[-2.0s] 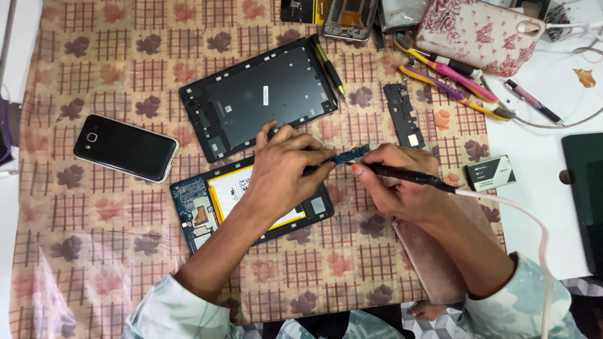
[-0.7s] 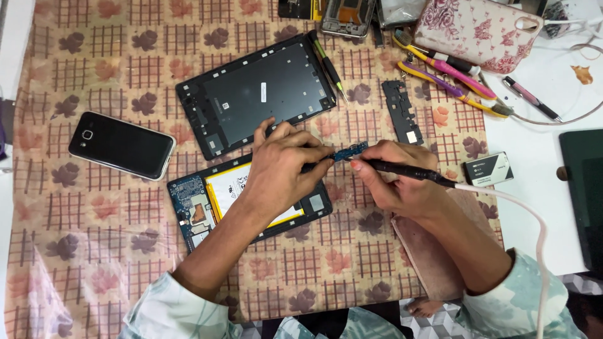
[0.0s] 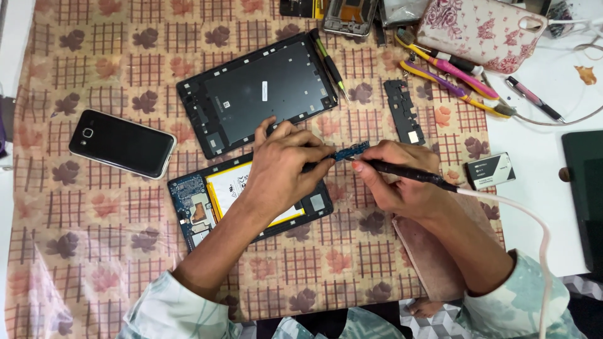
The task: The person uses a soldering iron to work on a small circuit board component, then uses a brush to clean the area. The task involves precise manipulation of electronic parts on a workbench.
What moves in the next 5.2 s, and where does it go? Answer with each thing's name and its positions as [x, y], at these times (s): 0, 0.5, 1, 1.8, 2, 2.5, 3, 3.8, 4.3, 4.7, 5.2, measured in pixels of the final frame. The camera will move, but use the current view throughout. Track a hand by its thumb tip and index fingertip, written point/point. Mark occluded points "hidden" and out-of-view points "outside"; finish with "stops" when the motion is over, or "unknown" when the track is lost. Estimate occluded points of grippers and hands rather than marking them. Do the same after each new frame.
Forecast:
right hand: [355, 162]/[367, 159] [357, 160]/[366, 158] [363, 154]/[374, 154] [366, 152]/[378, 156] [364, 154]/[375, 156] [363, 155]/[375, 155] [365, 153]/[377, 155] [366, 153]/[378, 155] [366, 152]/[377, 155] [363, 155]/[373, 155] [360, 156]/[370, 156]

